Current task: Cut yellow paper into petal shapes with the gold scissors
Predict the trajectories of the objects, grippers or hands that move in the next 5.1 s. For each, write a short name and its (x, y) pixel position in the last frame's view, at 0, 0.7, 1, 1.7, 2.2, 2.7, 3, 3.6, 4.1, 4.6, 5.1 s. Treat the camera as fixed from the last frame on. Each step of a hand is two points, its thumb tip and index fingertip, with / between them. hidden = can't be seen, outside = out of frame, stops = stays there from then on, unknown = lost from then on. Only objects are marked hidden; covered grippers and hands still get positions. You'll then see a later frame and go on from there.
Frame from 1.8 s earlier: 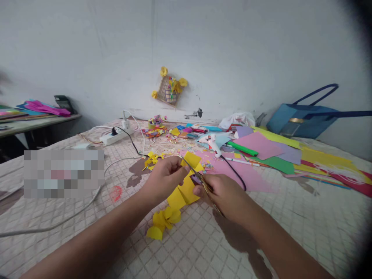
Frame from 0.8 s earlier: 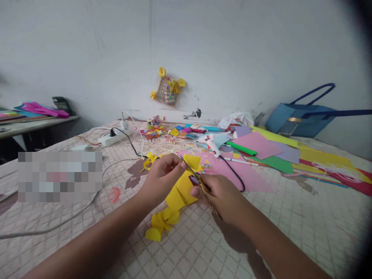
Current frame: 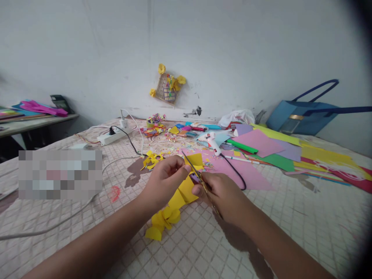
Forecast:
gold scissors: (200, 177) (201, 180) (200, 178) (201, 179) (201, 178) (200, 178) (201, 178) (200, 178) (200, 180) (200, 187) (199, 178)
small yellow paper piece: (188, 167) (189, 166) (189, 165) (188, 165) (188, 165) (189, 166) (189, 168) (189, 171) (191, 171) (191, 165) (140, 136)
left hand: (190, 167)/(186, 175) (185, 162)/(183, 166) (186, 166)/(185, 170) (185, 167)/(182, 173) (184, 167)/(181, 173) (186, 170)/(185, 172) (188, 172)/(188, 173) (188, 176)/(190, 174) (191, 177)/(192, 176) (190, 169)/(192, 165) (143, 137)/(142, 134)
right hand: (188, 186)/(198, 192) (189, 187)/(200, 194) (190, 186)/(200, 193) (189, 190)/(205, 195) (188, 189)/(206, 196) (187, 187)/(202, 194) (187, 188)/(201, 194) (187, 187)/(200, 194) (187, 188)/(194, 194) (184, 195)/(197, 199) (187, 188)/(207, 195)

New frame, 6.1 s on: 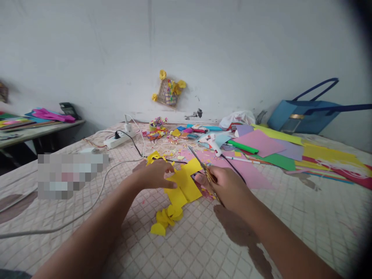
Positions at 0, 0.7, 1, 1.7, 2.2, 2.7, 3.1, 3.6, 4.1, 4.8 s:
gold scissors: (206, 170) (209, 168) (219, 159) (214, 163) (213, 164) (211, 164) (211, 165) (209, 169) (208, 170) (207, 172)
yellow paper strip: (176, 194) (178, 169) (193, 166) (194, 179) (194, 180) (193, 181) (192, 181) (193, 182) (191, 183) (192, 186)
left hand: (176, 184)/(174, 174) (173, 161)/(173, 161) (188, 166)/(184, 163) (195, 177)/(194, 176) (192, 178)/(196, 177) (192, 182)/(194, 179) (192, 183)/(195, 180) (196, 180)/(186, 193) (195, 179)/(186, 197) (196, 188)/(186, 199)
right hand: (196, 174)/(212, 186) (198, 171)/(210, 182) (208, 156)/(204, 171) (195, 184)/(199, 179) (199, 181)/(199, 183) (198, 184)/(198, 187) (199, 186)/(199, 189) (201, 188)/(201, 192) (199, 189)/(199, 191) (200, 194)/(201, 193)

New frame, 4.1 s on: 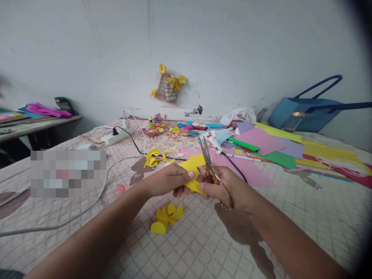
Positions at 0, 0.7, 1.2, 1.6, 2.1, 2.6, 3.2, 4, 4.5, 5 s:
gold scissors: (210, 167) (209, 170) (209, 170) (210, 169) (211, 167) (212, 165) (212, 165) (224, 158) (229, 158) (232, 157)
yellow paper strip: (194, 181) (194, 184) (194, 185) (195, 185) (194, 179) (190, 172) (190, 171) (203, 155) (205, 165) (205, 163)
left hand: (197, 177)/(187, 195) (198, 186)/(187, 197) (197, 186)/(185, 197) (196, 185)/(188, 194) (192, 178)/(184, 190) (198, 176)/(194, 181) (190, 167)/(189, 174) (199, 173)/(194, 176) (194, 174)/(189, 179) (192, 172)/(190, 177)
right hand: (201, 188)/(201, 189) (201, 192)/(202, 191) (201, 191)/(200, 190) (200, 189)/(199, 190) (201, 181)/(203, 189) (201, 179)/(204, 186) (202, 180)/(206, 186) (200, 171)/(203, 176) (203, 167)/(205, 171) (205, 165)/(206, 171)

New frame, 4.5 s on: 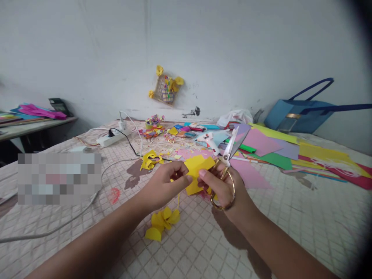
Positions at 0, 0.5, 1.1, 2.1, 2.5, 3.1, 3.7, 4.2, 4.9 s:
gold scissors: (225, 160) (228, 160) (227, 159) (200, 181) (199, 182) (198, 183) (197, 181) stops
yellow paper strip: (201, 167) (202, 166) (201, 166) (184, 156) (189, 148) (199, 159) (199, 158) (197, 155) (192, 153)
left hand: (190, 177)/(186, 182) (188, 175)/(186, 181) (188, 174)/(186, 181) (175, 160)/(173, 170) (173, 159)/(172, 168) (182, 168)/(180, 177) (185, 167)/(182, 178) (187, 169)/(186, 177) (188, 172)/(187, 178)
right hand: (200, 170)/(202, 174) (201, 167)/(203, 174) (200, 168)/(202, 175) (187, 192)/(200, 194) (187, 199)/(200, 198) (186, 194)/(199, 200) (184, 193)/(197, 199) (184, 189)/(193, 195) (184, 188)/(194, 194)

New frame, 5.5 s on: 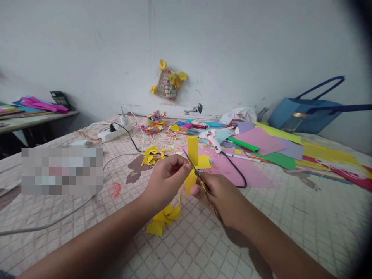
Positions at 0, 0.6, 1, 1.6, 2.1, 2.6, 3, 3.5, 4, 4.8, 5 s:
yellow paper strip: (193, 151) (189, 152) (186, 156) (185, 157) (184, 157) (184, 155) (182, 152) (182, 155) (180, 154) (181, 158) (181, 158)
left hand: (190, 166)/(188, 172) (181, 156)/(180, 138) (179, 169)/(195, 144) (184, 167)/(192, 150) (185, 168)/(191, 150) (185, 166)/(188, 150) (177, 156)/(176, 151) (178, 156)/(174, 166) (181, 158)/(178, 165) (183, 163)/(177, 169) (182, 163)/(178, 170)
right hand: (186, 189)/(199, 195) (185, 191)/(194, 195) (184, 194)/(191, 200) (185, 197)/(195, 201) (185, 194)/(196, 199) (190, 187)/(196, 198) (188, 189)/(195, 196) (186, 192)/(203, 198) (188, 188)/(198, 195) stops

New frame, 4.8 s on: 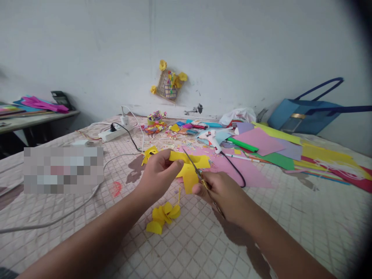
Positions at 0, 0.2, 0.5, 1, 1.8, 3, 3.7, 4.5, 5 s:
gold scissors: (201, 176) (200, 176) (200, 176) (200, 176) (201, 175) (192, 178) (191, 181) (201, 173) (201, 174)
yellow paper strip: (181, 157) (181, 158) (181, 158) (183, 161) (185, 163) (182, 167) hidden hidden hidden
left hand: (182, 162)/(177, 169) (182, 162)/(177, 169) (183, 163)/(178, 169) (185, 167)/(179, 172) (187, 168)/(184, 174) (187, 165)/(189, 168) (186, 162)/(188, 166) (164, 186)/(171, 189) (177, 191)/(178, 190)
right hand: (188, 186)/(198, 193) (188, 186)/(199, 193) (188, 186)/(198, 192) (188, 184)/(195, 190) (187, 182)/(197, 189) (181, 188)/(200, 187) (180, 192)/(201, 188) (192, 179)/(210, 185) (193, 179)/(209, 186)

